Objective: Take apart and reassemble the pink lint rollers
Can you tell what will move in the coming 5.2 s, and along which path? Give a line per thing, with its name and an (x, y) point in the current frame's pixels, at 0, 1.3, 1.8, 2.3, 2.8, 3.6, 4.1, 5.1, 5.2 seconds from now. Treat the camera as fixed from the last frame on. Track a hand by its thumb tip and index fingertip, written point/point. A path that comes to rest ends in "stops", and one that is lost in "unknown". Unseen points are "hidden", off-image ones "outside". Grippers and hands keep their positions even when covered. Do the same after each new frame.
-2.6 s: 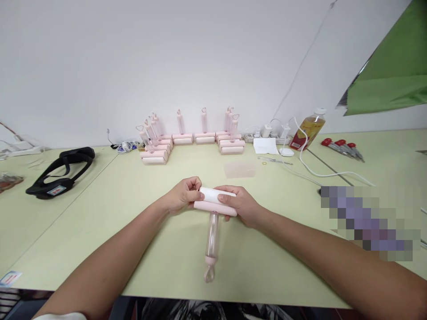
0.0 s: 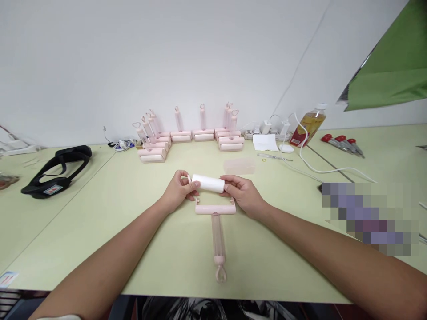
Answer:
white adhesive roll: (208, 183) (207, 182) (209, 183) (207, 182) (209, 183) (206, 179) (214, 177) (262, 160) (262, 160)
round pink end cap: (190, 179) (189, 179) (191, 181) (189, 180) hidden hidden (184, 216) (215, 193) (222, 192)
round pink end cap: hidden (224, 182) (225, 183) (224, 183) (226, 182) (228, 193) stops
left hand: (201, 183)/(188, 178) (200, 181)/(188, 179) (202, 184)/(191, 181) (201, 180)/(195, 185) (200, 181)/(195, 188) (202, 181)/(201, 182) (204, 189)/(208, 182) (211, 190)/(208, 186) (218, 189)/(214, 187)
right hand: (220, 186)/(219, 179) (221, 189)/(225, 181) (222, 186)/(226, 181) (221, 193)/(224, 180) (221, 189)/(228, 182) (220, 188)/(220, 180) (222, 184)/(219, 180) (264, 159)/(264, 149) (268, 157)/(268, 147)

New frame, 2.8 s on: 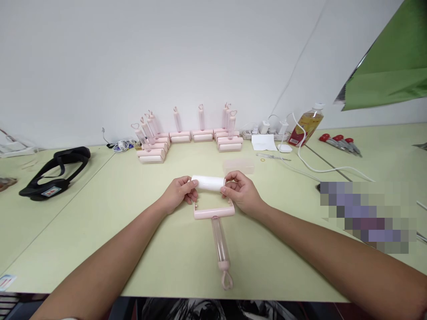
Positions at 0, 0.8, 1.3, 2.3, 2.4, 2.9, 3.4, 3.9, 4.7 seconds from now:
pink lint roller frame: (214, 212) (214, 212) (214, 212) (214, 212) (214, 212) (216, 213) (205, 199) (213, 201) (216, 203)
white adhesive roll: (208, 183) (206, 179) (214, 177) (261, 160) stops
clear handle tube: (220, 239) (220, 239) (220, 239) (220, 239) (220, 239) (219, 240) (223, 204) (227, 202) (231, 203)
round pink end cap: hidden hidden (183, 216) (214, 192) (221, 192) (229, 189) (240, 186) stops
round pink end cap: (225, 182) (228, 193) (228, 193) (228, 193) (228, 193) (239, 188) (253, 188) stops
left hand: (200, 181)/(195, 188) (201, 181)/(200, 182) (203, 189)/(207, 182) (211, 190)/(207, 186) (217, 189)/(213, 187) (234, 196)/(220, 201) (214, 187)/(203, 196) (215, 195)/(224, 196) (216, 202)/(220, 204)
right hand: (220, 189)/(227, 182) (220, 187)/(220, 180) (221, 184)/(218, 180) (263, 158)/(264, 148) (267, 156)/(267, 146) (240, 183)/(233, 184) (225, 213)/(222, 206) (223, 209)/(228, 210) (226, 208)/(232, 208)

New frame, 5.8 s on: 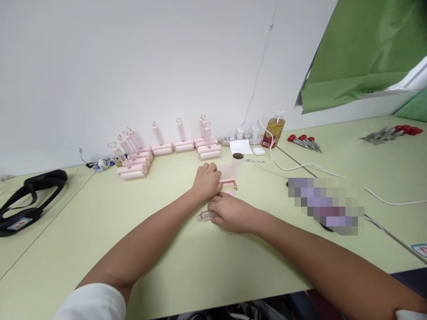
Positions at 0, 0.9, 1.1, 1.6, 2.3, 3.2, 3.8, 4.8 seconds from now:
pink lint roller frame: (223, 182) (223, 185) (221, 185) (213, 185) stops
clear handle tube: (207, 216) (209, 208) (209, 209) (209, 207) (196, 211) (197, 213) (193, 210) (184, 192)
pink heart-loop handle cap: hidden hidden hidden hidden hidden (206, 210) (205, 207) (215, 204)
left hand: (220, 182)/(218, 182) (217, 181)/(216, 183) (207, 185)/(210, 185) (210, 191)/(212, 192) (199, 213)/(200, 207) (202, 218)/(200, 216) (201, 214)/(201, 213) (187, 196)/(188, 186)
right hand: (216, 219)/(217, 219) (218, 211)/(219, 213) (217, 212)/(218, 213) (218, 210)/(219, 211) (202, 221)/(208, 217) (199, 211)/(211, 222) (199, 209)/(214, 218) (215, 206)/(227, 211)

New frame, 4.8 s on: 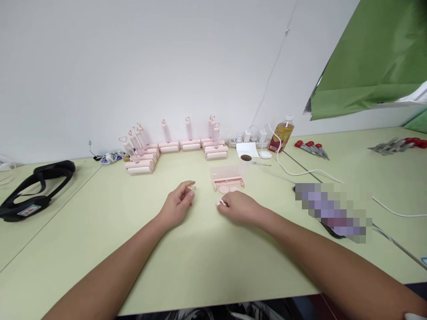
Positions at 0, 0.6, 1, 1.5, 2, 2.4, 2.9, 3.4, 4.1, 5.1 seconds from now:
clear handle tube: (191, 189) (238, 189) (251, 173) stops
pink heart-loop handle cap: (221, 204) (225, 220) (225, 220) (225, 220) (226, 188) (263, 153) (257, 160) (254, 162) stops
pink lint roller frame with handle: (168, 144) (168, 144) (168, 144) (168, 144) (168, 144) (168, 144) (168, 144) (168, 144) (169, 143) (195, 181)
translucent pink roller cover: (169, 149) (169, 149) (169, 149) (169, 149) (169, 149) (169, 149) (169, 149) (169, 149) (172, 148) (205, 185)
left hand: (194, 194)/(195, 185) (210, 205)/(210, 203) (214, 223)/(218, 215) (214, 221)/(216, 220) (214, 220)/(214, 220) (213, 220)/(214, 220) (214, 221)/(214, 220) (213, 222)/(214, 220) (173, 137)/(158, 131) (190, 171)/(188, 176)
right hand: (220, 206)/(232, 211) (223, 189)/(227, 188) (246, 175)/(253, 178) (225, 201)/(232, 197) (224, 192)/(229, 197) (260, 154)/(272, 165) (253, 161)/(265, 169) (257, 160)/(265, 170) (205, 220)/(210, 220) (203, 209)/(203, 189)

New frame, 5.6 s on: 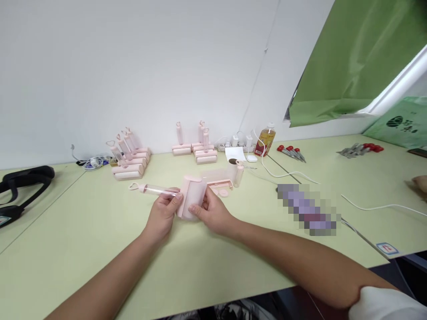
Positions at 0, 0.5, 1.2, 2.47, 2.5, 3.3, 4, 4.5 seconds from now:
pink lint roller frame with handle: (182, 196) (136, 183) (197, 200) (181, 230) (180, 231) (183, 222) (182, 226) (182, 226)
translucent pink roller cover: (195, 198) (178, 182) stops
white adhesive roll: (193, 198) (148, 181) (206, 196) (186, 215) (185, 215) (197, 196) (193, 202) (194, 202)
round pink end cap: hidden hidden hidden hidden hidden (183, 189) (179, 204) (176, 204)
left hand: (184, 193)/(184, 192) (134, 177)/(135, 174) (185, 199)/(186, 196) (181, 212)/(172, 206) (181, 212)/(171, 206) (180, 203)/(175, 203) (182, 205)/(184, 197) (180, 204)/(180, 194)
right hand: (188, 206)/(193, 191) (182, 184)/(182, 173) (200, 189)/(198, 192) (180, 223)/(183, 223) (180, 223)/(183, 223) (195, 206)/(194, 188) (200, 192)/(199, 193) (200, 191)/(199, 193)

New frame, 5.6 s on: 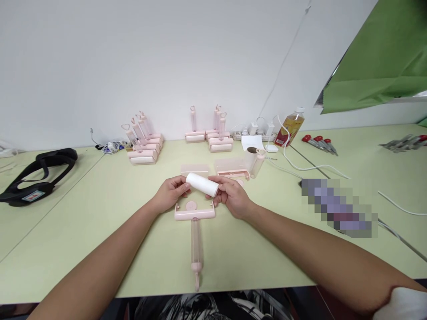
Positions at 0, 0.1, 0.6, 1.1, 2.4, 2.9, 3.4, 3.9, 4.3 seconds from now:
pink lint roller frame with handle: (195, 214) (195, 214) (195, 214) (195, 214) (189, 216) (192, 211) (195, 201) (191, 191) (193, 200)
white adhesive roll: (202, 184) (202, 185) (199, 179) (197, 179) (173, 167) stops
round pink end cap: (218, 190) (217, 191) (214, 187) (212, 190) (203, 192) (203, 192) (203, 192) (203, 192) hidden
left hand: (192, 185)/(191, 187) (193, 184)/(191, 187) (187, 177)/(186, 181) (186, 176)/(185, 179) (168, 167)/(164, 162) (184, 181)/(184, 177) (198, 201)/(190, 207) (194, 192)/(190, 194) (197, 199)/(202, 199)
right hand: (217, 188)/(208, 180) (217, 188)/(209, 182) (215, 185)/(212, 180) (213, 187)/(211, 179) (203, 219)/(200, 214) (205, 218)/(209, 213) (211, 196)/(210, 185) (211, 199)/(205, 182) (210, 215)/(204, 209)

